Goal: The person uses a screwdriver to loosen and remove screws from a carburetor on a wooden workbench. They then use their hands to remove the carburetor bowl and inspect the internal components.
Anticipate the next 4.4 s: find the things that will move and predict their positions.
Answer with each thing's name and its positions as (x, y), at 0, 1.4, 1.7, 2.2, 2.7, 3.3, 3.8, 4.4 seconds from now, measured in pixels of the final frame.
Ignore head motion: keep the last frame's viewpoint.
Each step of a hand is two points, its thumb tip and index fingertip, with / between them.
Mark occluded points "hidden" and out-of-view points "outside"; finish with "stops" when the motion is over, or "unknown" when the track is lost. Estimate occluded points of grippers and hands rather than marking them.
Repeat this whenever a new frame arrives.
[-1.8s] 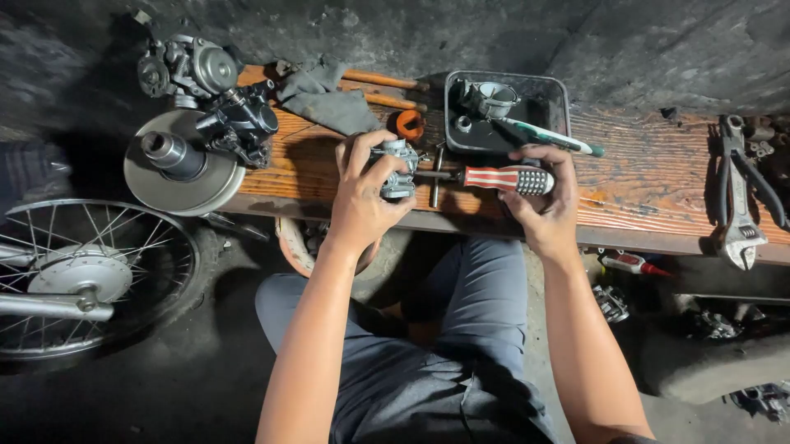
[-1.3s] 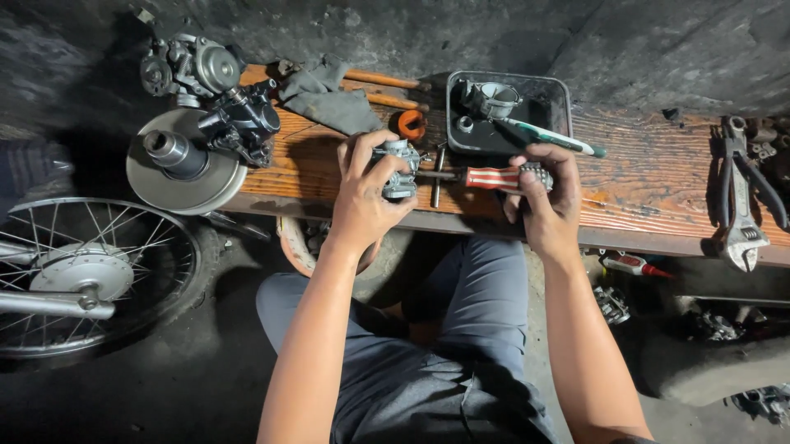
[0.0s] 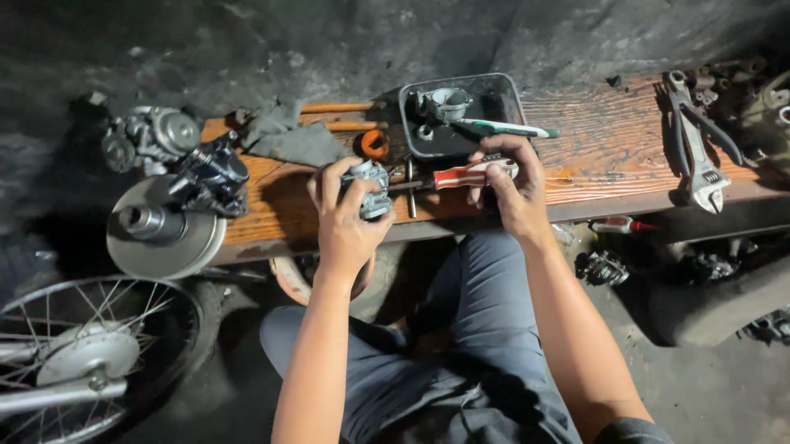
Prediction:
right hand: (494, 164)/(487, 144) (485, 165)/(479, 153) (487, 161)/(485, 146) (484, 164)/(477, 153) (486, 164)/(474, 155) (495, 158)/(474, 154) (486, 164)/(478, 154) (468, 188)/(488, 146)

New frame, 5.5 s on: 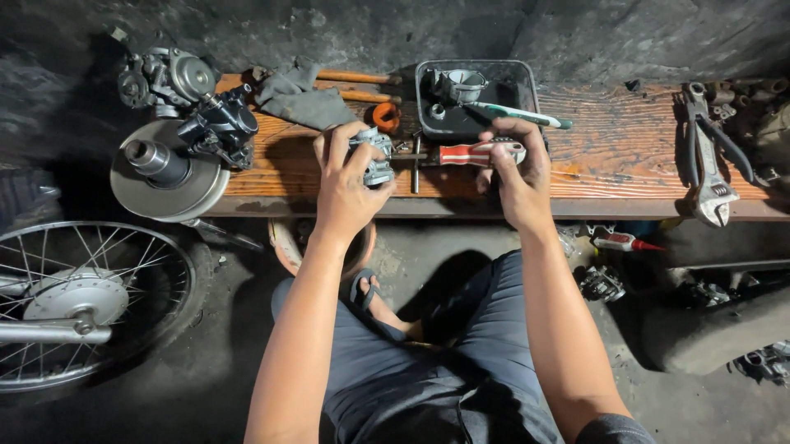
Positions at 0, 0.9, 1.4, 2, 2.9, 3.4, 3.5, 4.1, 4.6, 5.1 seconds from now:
stars-and-stripes handled screwdriver: (459, 154) (459, 154) (460, 152) (459, 152) (459, 152) (465, 148) (468, 145) (465, 140) (469, 128) (475, 107)
left hand: (389, 177)/(380, 163) (388, 177)/(378, 161) (388, 177)/(379, 162) (388, 177)/(380, 162) (387, 177)/(379, 160) (387, 177)/(381, 151) (386, 176)/(379, 144) (393, 171)/(379, 134) stops
right hand: (499, 145)/(500, 122) (496, 151)/(504, 117) (478, 164)/(501, 118) (480, 162)/(499, 120) (484, 158)/(497, 122) (494, 154)/(508, 126) (495, 152)/(512, 126) (488, 150)/(505, 138) (497, 138)/(513, 120) (510, 103)/(524, 83)

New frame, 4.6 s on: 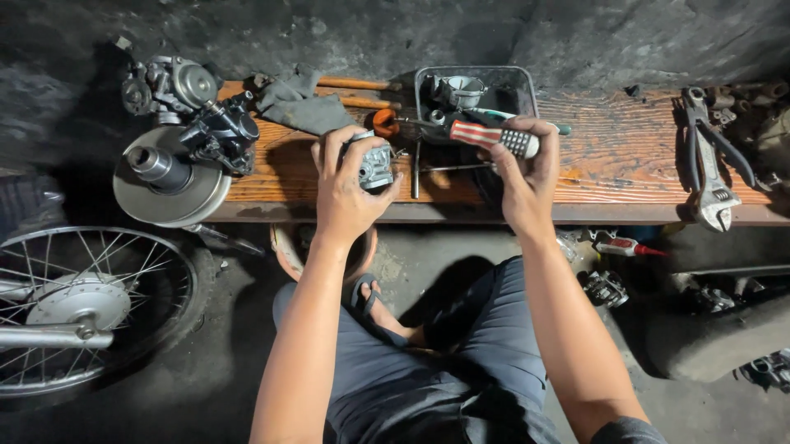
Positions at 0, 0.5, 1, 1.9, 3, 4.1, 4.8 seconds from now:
stars-and-stripes handled screwdriver: (470, 133) (455, 113) (449, 108) (447, 113) (547, 160) (548, 175) (548, 175)
dark blue rag: (486, 185) (486, 185) (486, 185) (486, 185) (486, 185) (525, 155) (489, 179)
right hand: (497, 143)/(514, 126) (511, 108)/(524, 90) (519, 101)/(532, 80) (517, 106)/(535, 88) (561, 167)/(579, 165) (449, 171)/(449, 165) (469, 166)/(472, 162)

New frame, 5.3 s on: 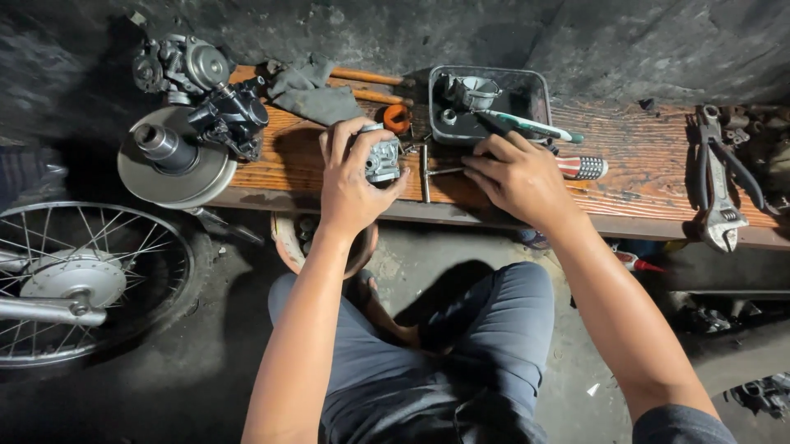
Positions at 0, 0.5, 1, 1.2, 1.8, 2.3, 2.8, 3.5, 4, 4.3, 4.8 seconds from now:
metal T-handle wrench: (462, 169) (461, 164) (505, 140) (523, 139) (582, 119) (562, 149) (539, 145) (546, 157) (533, 156) (531, 155) (508, 156)
right hand: (471, 167)/(471, 163) (477, 163)/(474, 157) (524, 147)/(516, 145) (536, 142)/(534, 142) (598, 122)/(592, 118) (576, 151)/(559, 146) (583, 131)/(555, 141) (584, 146)/(560, 154) (568, 143)/(549, 150) (564, 146)/(545, 151) (541, 158)/(523, 162)

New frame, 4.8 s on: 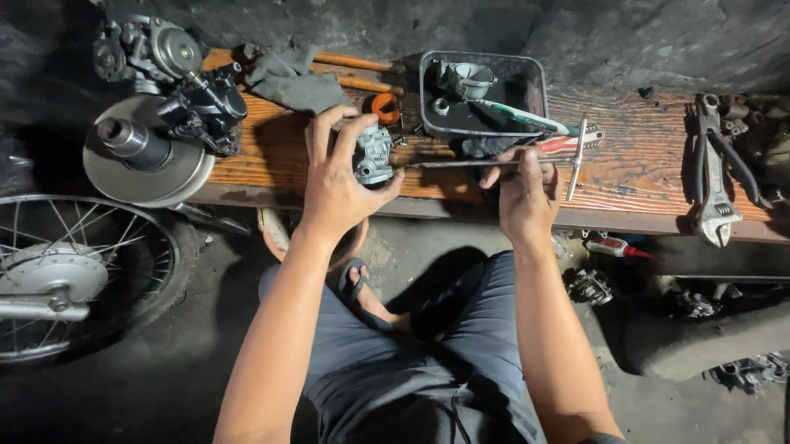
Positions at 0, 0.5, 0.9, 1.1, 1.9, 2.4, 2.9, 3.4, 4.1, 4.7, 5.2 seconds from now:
metal T-handle wrench: (497, 163) (483, 165) (484, 168) (484, 168) (484, 171) (483, 169) (486, 171) (487, 177) (484, 174) stops
right hand: (536, 154)/(517, 157) (515, 160)/(483, 159) (511, 163)/(479, 162) (515, 164)/(482, 164) (479, 191)/(480, 165) (556, 167)/(504, 150) (528, 164)/(511, 174) (525, 184)/(512, 175) (525, 175)/(517, 176) (515, 162)/(553, 130) (514, 166)/(520, 176)

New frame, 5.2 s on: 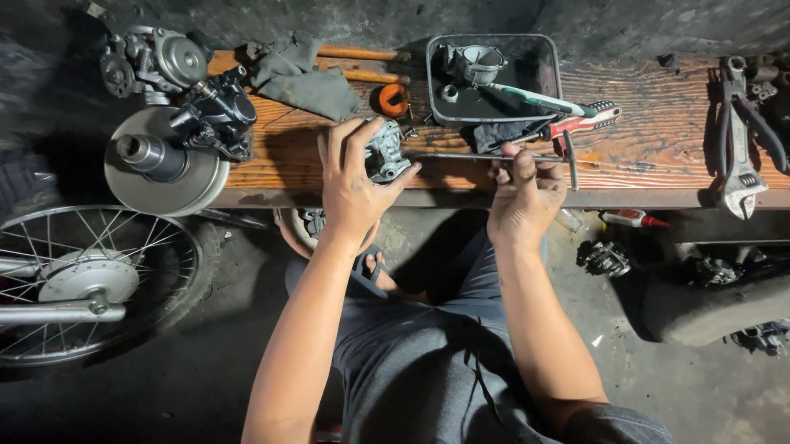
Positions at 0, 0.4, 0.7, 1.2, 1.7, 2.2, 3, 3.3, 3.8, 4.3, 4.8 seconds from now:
right hand: (528, 153)/(534, 163) (520, 156)/(526, 162) (517, 161)/(518, 154) (506, 156)/(522, 150) (509, 156)/(512, 142) (502, 156)/(507, 147) (507, 155)/(502, 137) (495, 156)/(507, 150) (493, 150)/(495, 141) (494, 156)/(497, 143) (493, 152)/(506, 147)

